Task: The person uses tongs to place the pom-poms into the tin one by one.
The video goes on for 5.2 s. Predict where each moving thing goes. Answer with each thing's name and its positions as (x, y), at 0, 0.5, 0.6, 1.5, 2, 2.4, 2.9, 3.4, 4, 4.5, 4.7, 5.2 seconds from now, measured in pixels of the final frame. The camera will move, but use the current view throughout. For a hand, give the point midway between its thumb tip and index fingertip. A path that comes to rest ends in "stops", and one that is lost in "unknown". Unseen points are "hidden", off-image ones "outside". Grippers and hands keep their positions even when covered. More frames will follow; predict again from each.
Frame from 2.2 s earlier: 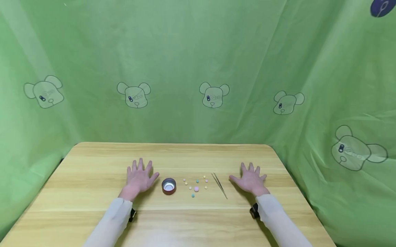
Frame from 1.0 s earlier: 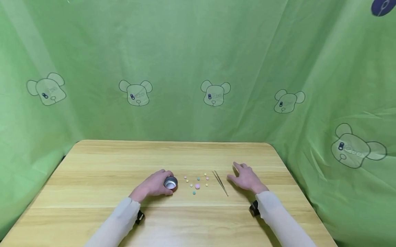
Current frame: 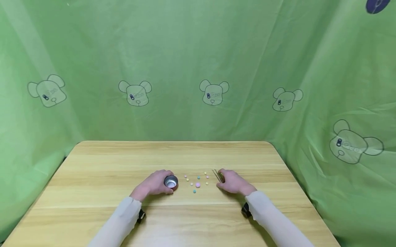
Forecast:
metal tweezers: (220, 180) (220, 180) (220, 180) (223, 178) (220, 178) (220, 178) (219, 178) (217, 176) (205, 175) (194, 175) (192, 176) (189, 175)
small pink pom-pom: (207, 177) (207, 177) (207, 177) (207, 177) (207, 177) (207, 177) (207, 176) (203, 174) (192, 174) (180, 175) (178, 176) (175, 177)
right hand: (226, 177) (226, 177) (226, 176) (231, 177) (227, 177) (227, 178) (227, 177) (222, 176) (212, 175) (202, 176) (200, 176) (197, 175)

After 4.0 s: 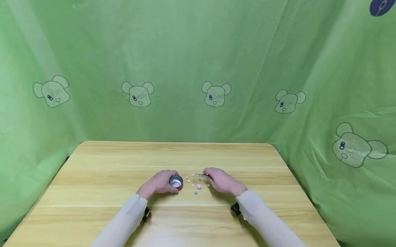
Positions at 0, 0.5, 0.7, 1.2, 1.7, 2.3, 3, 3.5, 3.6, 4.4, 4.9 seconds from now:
metal tweezers: (207, 176) (195, 176) (193, 177) (190, 176) (191, 176) (198, 174) (209, 171) (217, 171) (218, 172) (224, 180) (224, 183)
small pink pom-pom: (193, 175) (182, 177) (179, 177) (177, 178) (177, 185) hidden hidden hidden hidden hidden hidden
right hand: (214, 176) (204, 177) (201, 177) (198, 177) (198, 176) (205, 173) (216, 172) (223, 172) (224, 173) (229, 181) (229, 184)

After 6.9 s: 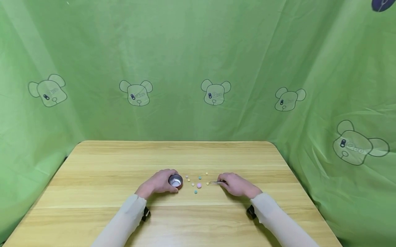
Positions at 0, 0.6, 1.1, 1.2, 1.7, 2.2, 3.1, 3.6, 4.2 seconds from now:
metal tweezers: (222, 182) (223, 181) (221, 181) (221, 181) (221, 181) (221, 181) (214, 173) (203, 171) (192, 176)
small yellow pom-pom: (208, 183) (208, 183) (208, 183) (208, 183) (207, 184) (208, 182) (200, 175) (189, 173) (178, 179)
right hand: (228, 183) (228, 182) (227, 183) (227, 183) (228, 182) (228, 181) (222, 173) (211, 171) (201, 176)

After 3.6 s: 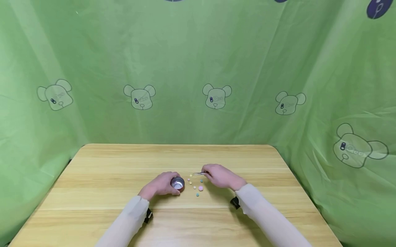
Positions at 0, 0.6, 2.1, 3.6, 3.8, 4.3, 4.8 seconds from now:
metal tweezers: (204, 174) (193, 178) (193, 180) (203, 175) (208, 174) (219, 173) (221, 174)
small yellow pom-pom: (191, 175) (179, 181) (179, 183) hidden hidden hidden hidden
right hand: (212, 174) (202, 179) (203, 179) (211, 175) (216, 174) (225, 173) (227, 174)

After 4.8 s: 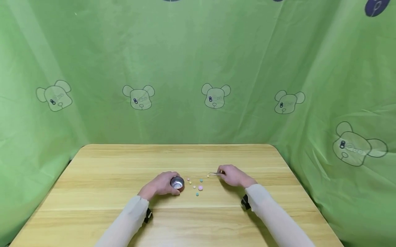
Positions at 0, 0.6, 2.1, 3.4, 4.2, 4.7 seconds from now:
metal tweezers: (221, 174) (221, 175) (220, 175) (214, 175) (207, 177) (201, 179)
small yellow pom-pom: (208, 176) (208, 176) (207, 176) (201, 176) (194, 178) (188, 180)
right hand: (227, 174) (227, 175) (226, 175) (220, 175) (213, 177) (208, 179)

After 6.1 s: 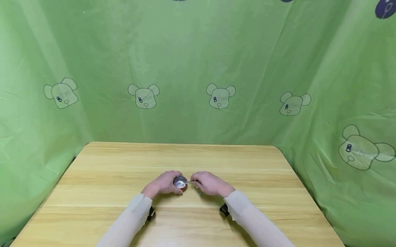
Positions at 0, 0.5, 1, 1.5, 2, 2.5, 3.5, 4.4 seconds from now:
metal tweezers: (194, 182) (194, 181) (196, 181) (198, 180) (203, 178) (216, 182) stops
right hand: (202, 182) (201, 181) (203, 181) (206, 180) (210, 179) (222, 182) stops

